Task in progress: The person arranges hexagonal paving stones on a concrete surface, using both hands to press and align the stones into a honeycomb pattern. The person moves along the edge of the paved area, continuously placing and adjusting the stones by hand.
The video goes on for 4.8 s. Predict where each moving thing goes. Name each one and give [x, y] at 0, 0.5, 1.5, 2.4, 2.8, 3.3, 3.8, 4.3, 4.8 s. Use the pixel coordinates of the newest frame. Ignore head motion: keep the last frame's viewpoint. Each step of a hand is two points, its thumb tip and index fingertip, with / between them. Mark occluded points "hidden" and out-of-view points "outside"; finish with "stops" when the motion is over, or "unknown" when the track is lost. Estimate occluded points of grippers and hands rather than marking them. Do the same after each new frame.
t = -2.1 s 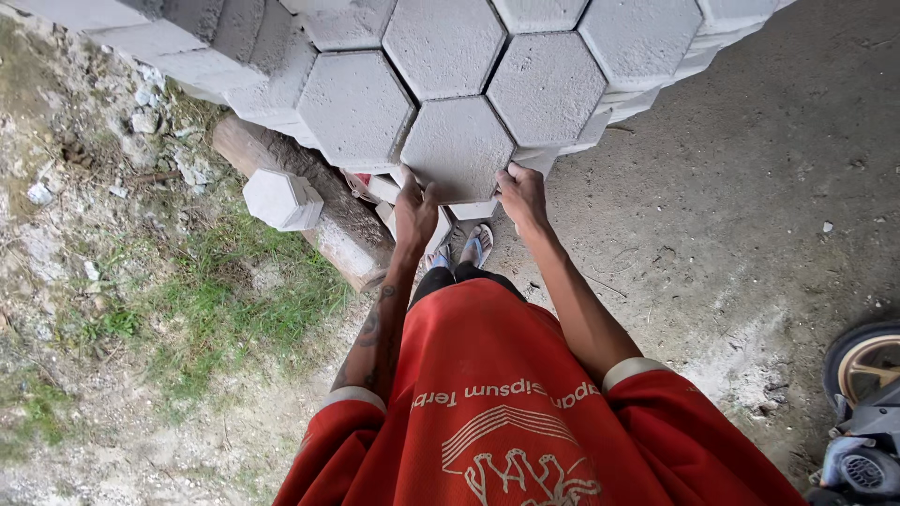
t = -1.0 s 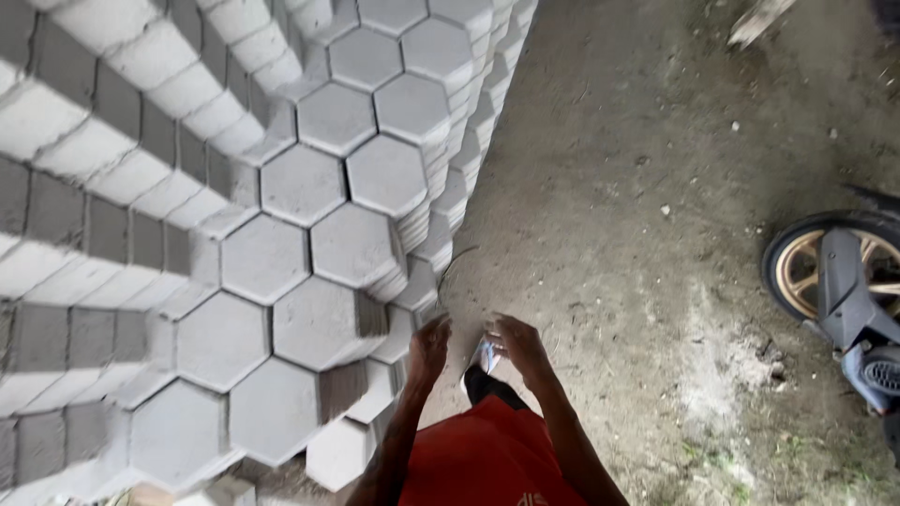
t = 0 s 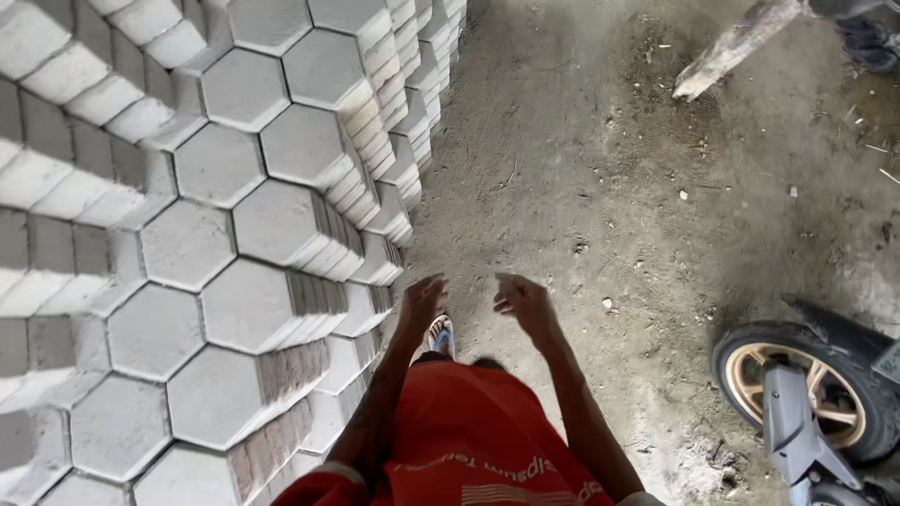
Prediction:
left hand: [442, 281]/[444, 273] [476, 176]/[477, 179] outside outside outside outside outside outside outside
right hand: [505, 285]/[495, 285] [540, 158]/[529, 163] outside outside outside outside outside outside outside

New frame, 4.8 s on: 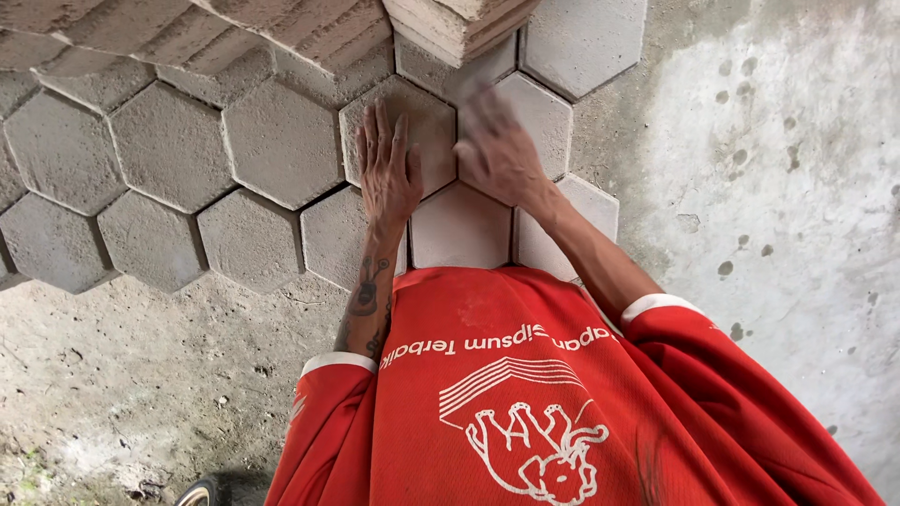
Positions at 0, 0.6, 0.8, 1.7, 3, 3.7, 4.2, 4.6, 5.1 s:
left hand: [414, 146]/[404, 115] [452, 161]/[452, 129] [432, 157]/[425, 124] [334, 193]/[321, 165] [256, 161]/[256, 136] [232, 132]/[231, 103] [228, 136]/[231, 112] [189, 156]/[170, 123] [175, 183]/[165, 154]
right hand: [458, 144]/[461, 93] [527, 143]/[562, 110] [487, 109]/[529, 73] [375, 196]/[377, 157] [327, 128]/[365, 103] [350, 83]/[349, 41] [285, 102]/[291, 84] [276, 125]/[294, 87] [233, 181]/[238, 138]

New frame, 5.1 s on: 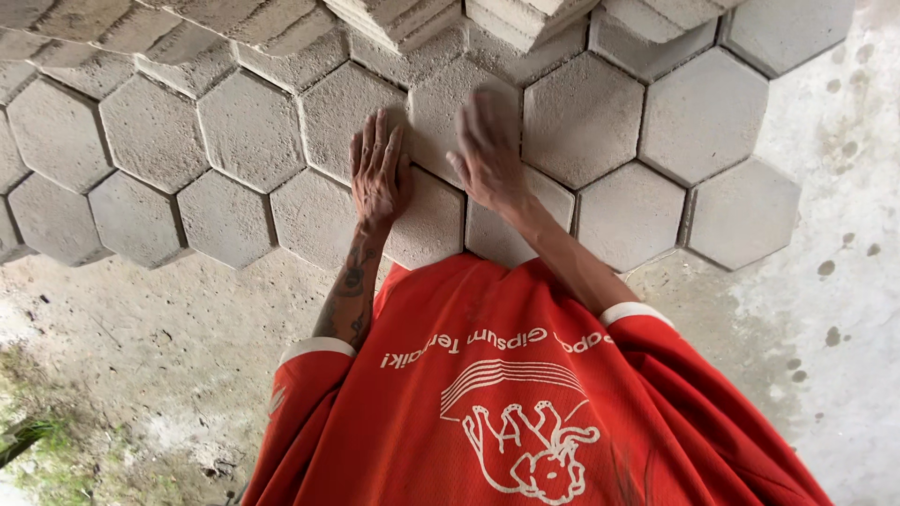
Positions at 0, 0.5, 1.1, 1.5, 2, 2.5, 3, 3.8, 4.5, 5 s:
left hand: [402, 153]/[397, 124] [392, 170]/[385, 141] [340, 176]/[344, 149] [352, 157]/[354, 133] [319, 123]/[321, 96] [297, 111]/[301, 85] [298, 118]/[305, 92] [270, 121]/[262, 90] [245, 119]/[238, 92] [244, 133]/[241, 109]
right hand: [447, 153]/[459, 109] [435, 200]/[449, 167] [429, 220]/[471, 202] [419, 179]/[475, 158] [404, 59]/[448, 33] [403, 72]/[393, 36] [368, 87]/[373, 69] [333, 98]/[355, 59] [293, 74]/[304, 30] [301, 88]/[314, 48]

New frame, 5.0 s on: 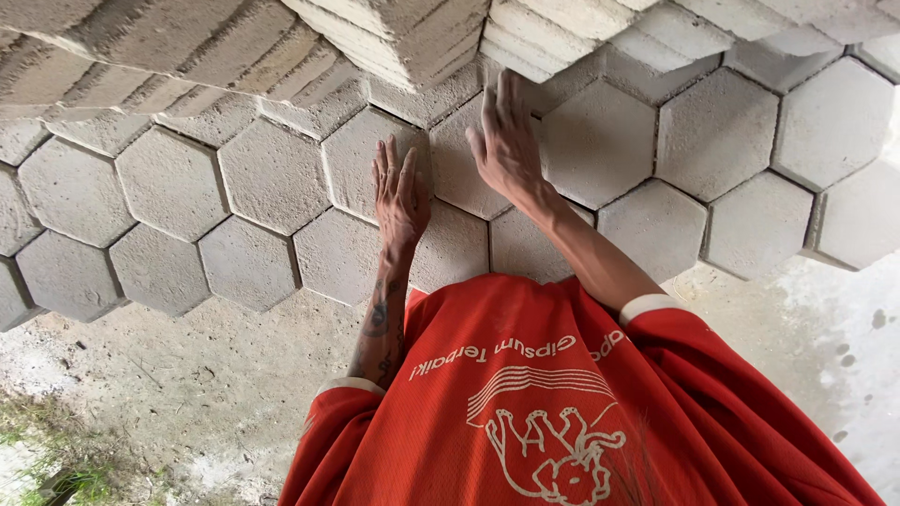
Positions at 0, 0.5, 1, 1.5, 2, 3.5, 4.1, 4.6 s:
left hand: [416, 174]/[414, 150] [446, 191]/[442, 161] [464, 236]/[460, 211] [451, 270]/[445, 247] [399, 273]/[404, 247] [405, 163]/[412, 133] [317, 175]/[317, 148] [327, 187]/[318, 158]
right hand: [471, 125]/[488, 85] [520, 168]/[546, 129] [521, 196]/[546, 156] [511, 229]/[536, 194] [477, 238]/[499, 213] [435, 163]/[444, 124] [390, 141]/[398, 116] [422, 171]/[452, 144]

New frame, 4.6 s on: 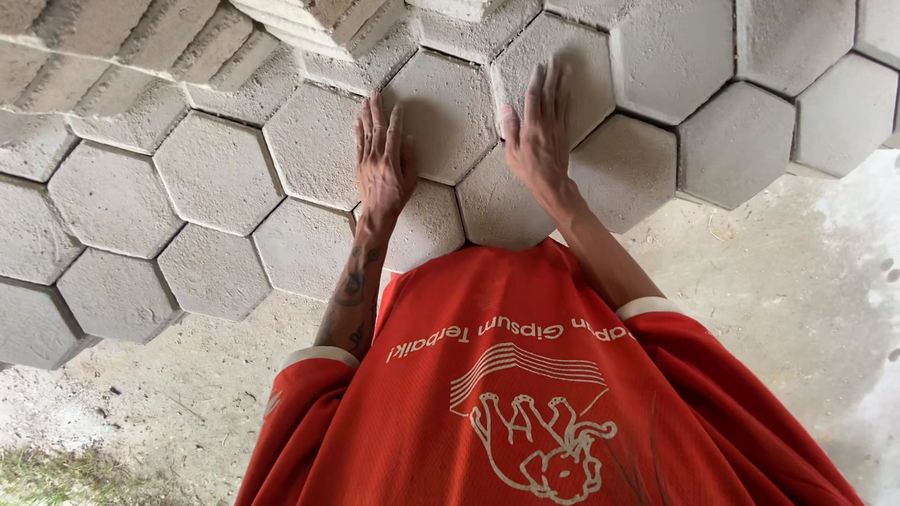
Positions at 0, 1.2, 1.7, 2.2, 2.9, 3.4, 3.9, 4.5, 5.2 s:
left hand: [408, 138]/[397, 105] [415, 111]/[411, 75] [419, 102]/[414, 69] [421, 100]/[416, 69] [477, 116]/[447, 74] [444, 169]/[419, 133] [404, 199]/[381, 169] [362, 219]/[364, 184] [349, 163]/[356, 130]
right hand: [508, 104]/[540, 65] [496, 52]/[515, 5] [524, 14]/outside [489, 53]/[489, 9] [540, 84]/[539, 58] [485, 153]/[497, 107] [462, 191]/[485, 142] [428, 199]/[464, 168] [410, 169]/[428, 125]

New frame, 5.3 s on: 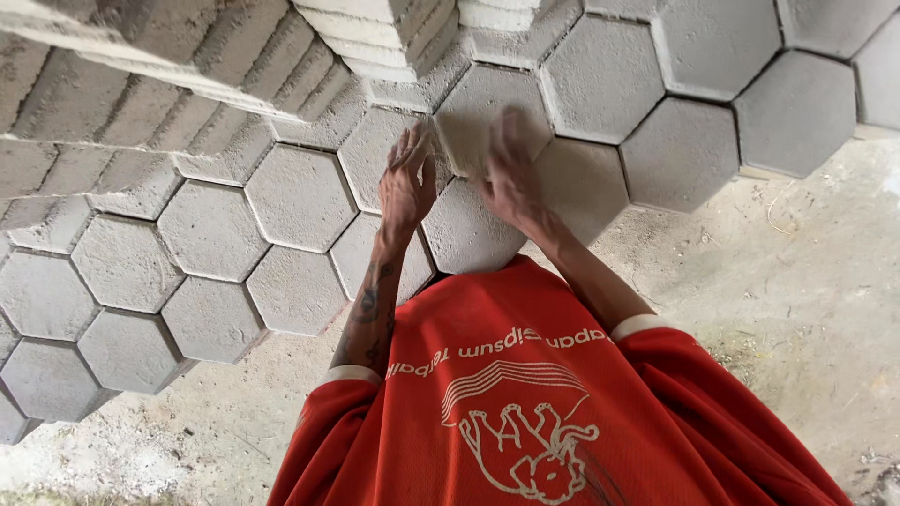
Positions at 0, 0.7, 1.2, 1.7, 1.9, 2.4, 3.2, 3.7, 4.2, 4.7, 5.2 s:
left hand: [427, 156]/[431, 126] [399, 129]/[404, 107] [392, 132]/[396, 107] [392, 133]/[396, 108] [394, 133]/[398, 110] [401, 136]/[405, 109] [397, 146]/[392, 116] [420, 133]/[417, 104] [413, 127]/[403, 90] [417, 129]/[384, 91] [387, 126]/[356, 102]
right hand: [469, 167]/[486, 121] [451, 64]/[496, 31] [454, 45]/[453, 38] [462, 67]/[458, 59] [462, 71]/[454, 40] [444, 129]/[457, 82] [439, 121]/[447, 78] [475, 87]/[476, 58] [463, 123]/[461, 105] [466, 125]/[481, 95] [420, 174]/[431, 132]

